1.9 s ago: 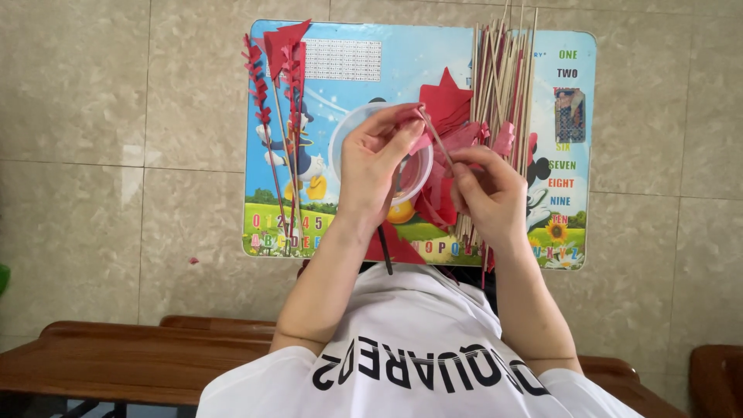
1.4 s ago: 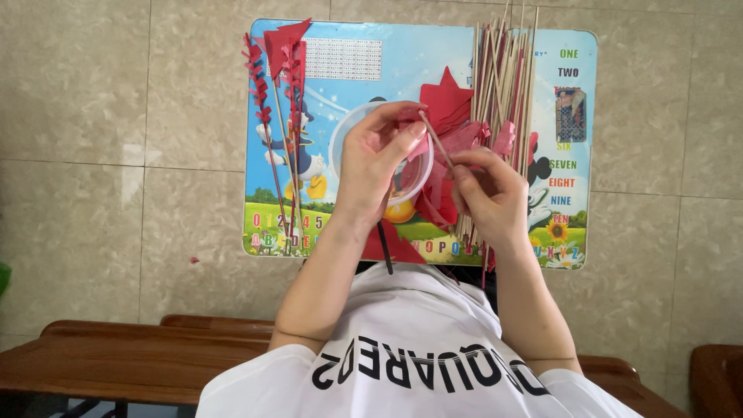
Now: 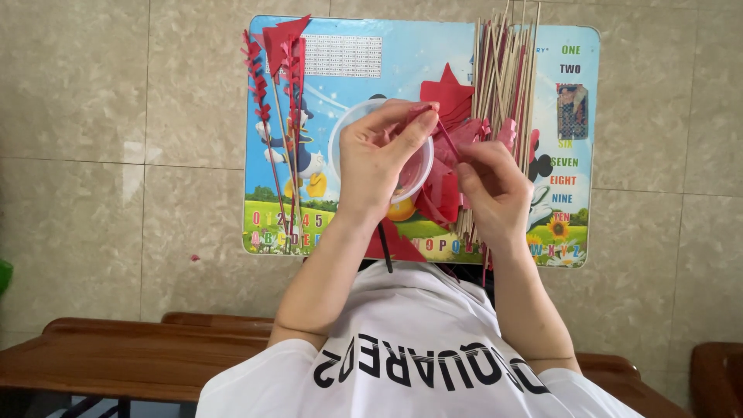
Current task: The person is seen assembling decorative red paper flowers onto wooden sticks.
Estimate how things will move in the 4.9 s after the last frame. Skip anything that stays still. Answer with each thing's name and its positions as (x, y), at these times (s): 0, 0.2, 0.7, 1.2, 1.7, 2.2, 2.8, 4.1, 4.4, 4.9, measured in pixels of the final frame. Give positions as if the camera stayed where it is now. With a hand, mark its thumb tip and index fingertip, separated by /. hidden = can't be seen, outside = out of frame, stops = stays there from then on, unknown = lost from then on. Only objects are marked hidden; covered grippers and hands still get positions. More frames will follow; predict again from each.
red-tinted wooden stick: (457, 159) (457, 157) (456, 160) (450, 157) (449, 160) (447, 158) (448, 155) (419, 156) (417, 149) (414, 155)
fringed red paper strip: (427, 122) (427, 126) (425, 127) (415, 119) (418, 120) (421, 124) (421, 123) (373, 120) (369, 113) (359, 116)
left hand: (429, 122)/(433, 109) (426, 121)/(430, 106) (422, 123)/(427, 100) (417, 133)/(407, 91) (430, 137)/(417, 87) (429, 140)/(410, 91) (429, 145)/(414, 97) (386, 136)/(374, 96) (391, 137)/(377, 98) (389, 147)/(375, 96)
right hand: (461, 168)/(462, 155) (461, 169)/(462, 157) (456, 174)/(462, 161) (452, 171)/(450, 159) (448, 174)/(451, 165) (454, 168)/(451, 159) (453, 169)/(454, 162) (428, 171)/(430, 146) (435, 166)/(435, 146) (427, 171)/(430, 152)

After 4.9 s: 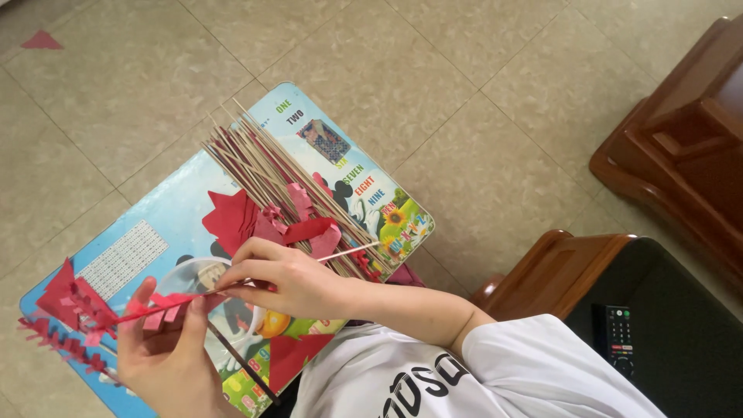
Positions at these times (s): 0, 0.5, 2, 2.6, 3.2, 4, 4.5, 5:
red-tinted wooden stick: (221, 291) (237, 267) (179, 291) (171, 296) (164, 299) (168, 321) (147, 344) (164, 292)
fringed red paper strip: (149, 310) (169, 290) (136, 298) (128, 308) (112, 315) (101, 338) (79, 363) (106, 292)
left hand: (200, 301)/(151, 281) (211, 289)/(182, 281) (157, 301)/(160, 293) (159, 299)/(167, 300) (165, 298)/(178, 291) (161, 326)/(160, 322) (135, 348)/(131, 340) (160, 294)/(158, 290)
right hand: (235, 298)/(220, 287) (254, 279)/(224, 268) (232, 282)/(225, 276) (223, 290)/(214, 284) (222, 287)/(210, 281) (208, 259)/(199, 255) (196, 246)/(191, 243) (206, 253)/(176, 246)

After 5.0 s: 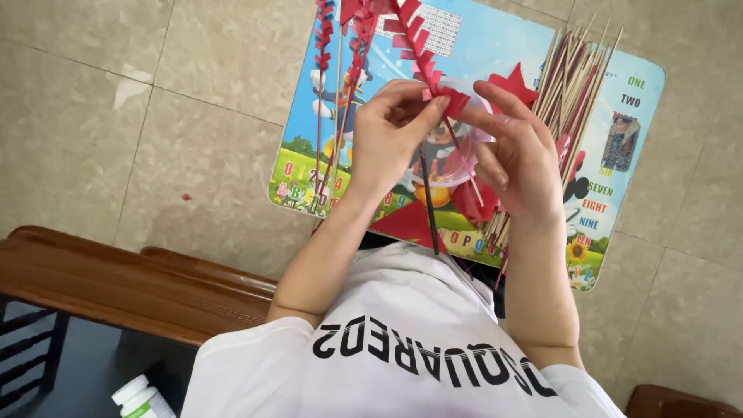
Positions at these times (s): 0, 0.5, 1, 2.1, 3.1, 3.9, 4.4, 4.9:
red-tinted wooden stick: (439, 104) (431, 98) (450, 102) (458, 100) (467, 100) (483, 102) (462, 97) (246, 45)
fringed red paper strip: (418, 52) (404, 44) (418, 41) (437, 33) (471, 38) (505, 51) (487, 38) outside
left hand: (440, 103)/(435, 97) (426, 86)/(421, 74) (441, 94)/(442, 87) (449, 89)/(458, 80) (461, 102)/(466, 86) (466, 105)/(479, 106) (440, 87)/(436, 73) (240, 36)/(244, 9)
right hand: (506, 123)/(483, 88) (470, 166)/(462, 158) (470, 163)/(477, 152) (466, 160)/(474, 153) (460, 159)/(471, 151) (540, 131)/(537, 109) (537, 131)/(533, 112) (558, 162)/(557, 152)

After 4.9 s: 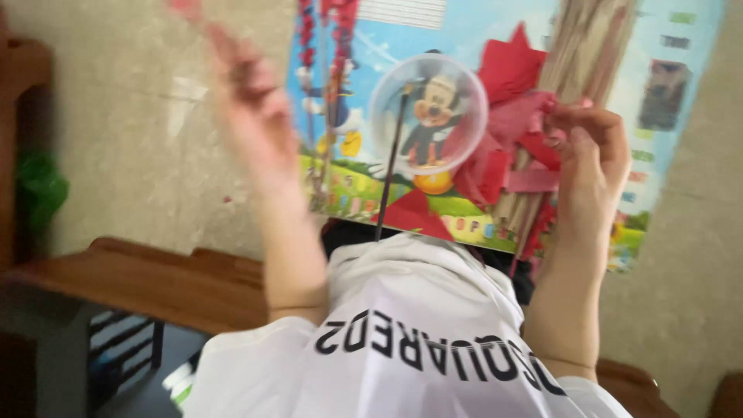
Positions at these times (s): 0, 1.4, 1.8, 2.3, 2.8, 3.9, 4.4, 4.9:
red-tinted wooden stick: (226, 58) (339, 96) stops
fringed red paper strip: (186, 7) (360, 21) stops
fringed pink-red paper strip: (528, 114) (538, 106) (500, 70) (447, 82) (395, 87) (394, 102) (341, 79) (339, 79)
plain wooden stick: hidden hidden hidden (582, 135) (580, 131) hidden (616, 128) (622, 126)
folded red and pink paper strip: (539, 163) (539, 163) (539, 163) (539, 163) (539, 163) hidden (578, 65) (578, 65)
left hand: (219, 51)/(222, 25) (521, 99)/(533, 78) (496, 72)/(499, 62) (433, 67)/(436, 52) (373, 81)/(375, 71) (374, 78)/(376, 66) (320, 70)/(317, 53) (316, 66)/(315, 58)
right hand: (578, 127)/(577, 116) (557, 113)/(572, 86) (480, 136)/(497, 100) (573, 83)/(592, 81) (597, 82)/(605, 80) unknown

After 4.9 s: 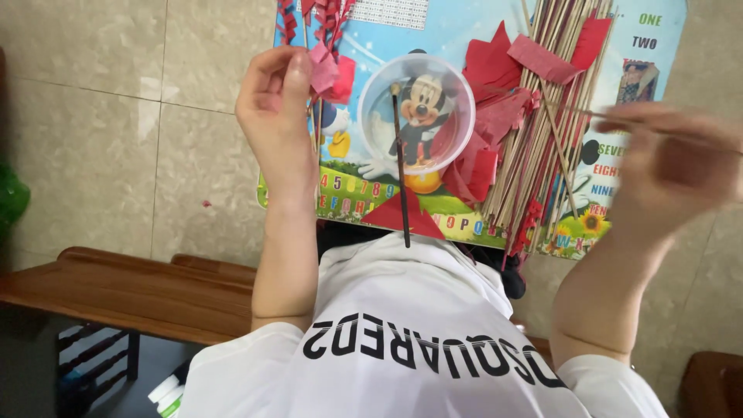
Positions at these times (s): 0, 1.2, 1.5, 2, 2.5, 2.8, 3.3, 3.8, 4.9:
fringed pink-red paper strip: (330, 73) (457, 37) (453, 37) (448, 33) (449, 27) (462, 41) (468, 36) (463, 13) (455, 9)
plain wooden stick: (615, 118) (562, 129) (554, 135) (530, 125) (507, 144) (500, 150) (486, 154) (481, 139) (487, 140)
left hand: (305, 60)/(303, 52) (435, 51)/(441, 30) (430, 53)/(436, 33) (425, 48)/(429, 30) (418, 30)/(425, 13) (419, 26)/(430, 7) (428, 5)/outside outside outside
right hand: (615, 121)/(628, 117) (607, 168)/(614, 166) (596, 172)/(601, 173) (544, 189)/(532, 182) (515, 165)/(528, 161) (503, 171)/(512, 166) (484, 172)/(489, 163) (478, 167)/(477, 160) (487, 165)/(497, 154)

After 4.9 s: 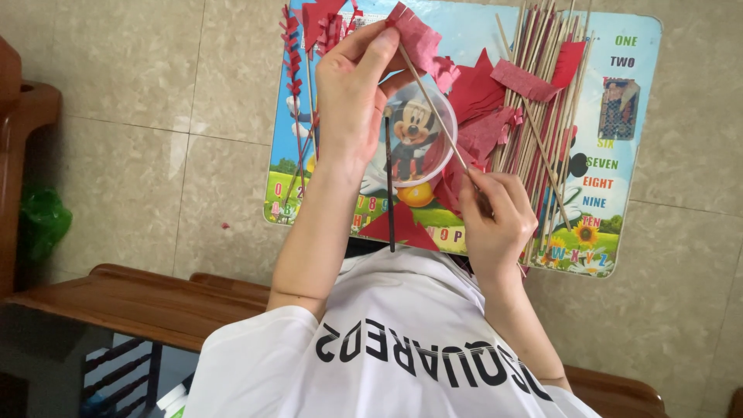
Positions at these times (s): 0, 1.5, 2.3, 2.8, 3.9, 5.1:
fringed pink-red paper strip: (420, 44) (435, 70) (446, 74) (443, 78) (443, 69) (411, 42)
plain wooden stick: (459, 157) (446, 162) (447, 160) (440, 161) (442, 157) (420, 132)
left hand: (387, 36)/(402, 21) (394, 39)/(405, 29) (403, 46)/(417, 34) (412, 51)/(423, 43) (407, 49)/(417, 32) (390, 32)/(398, 24)
right hand: (466, 180)/(473, 170) (452, 185)/(449, 173) (454, 180)/(448, 171) (451, 179)/(438, 173) (445, 174)/(435, 176) (440, 168)/(435, 159)

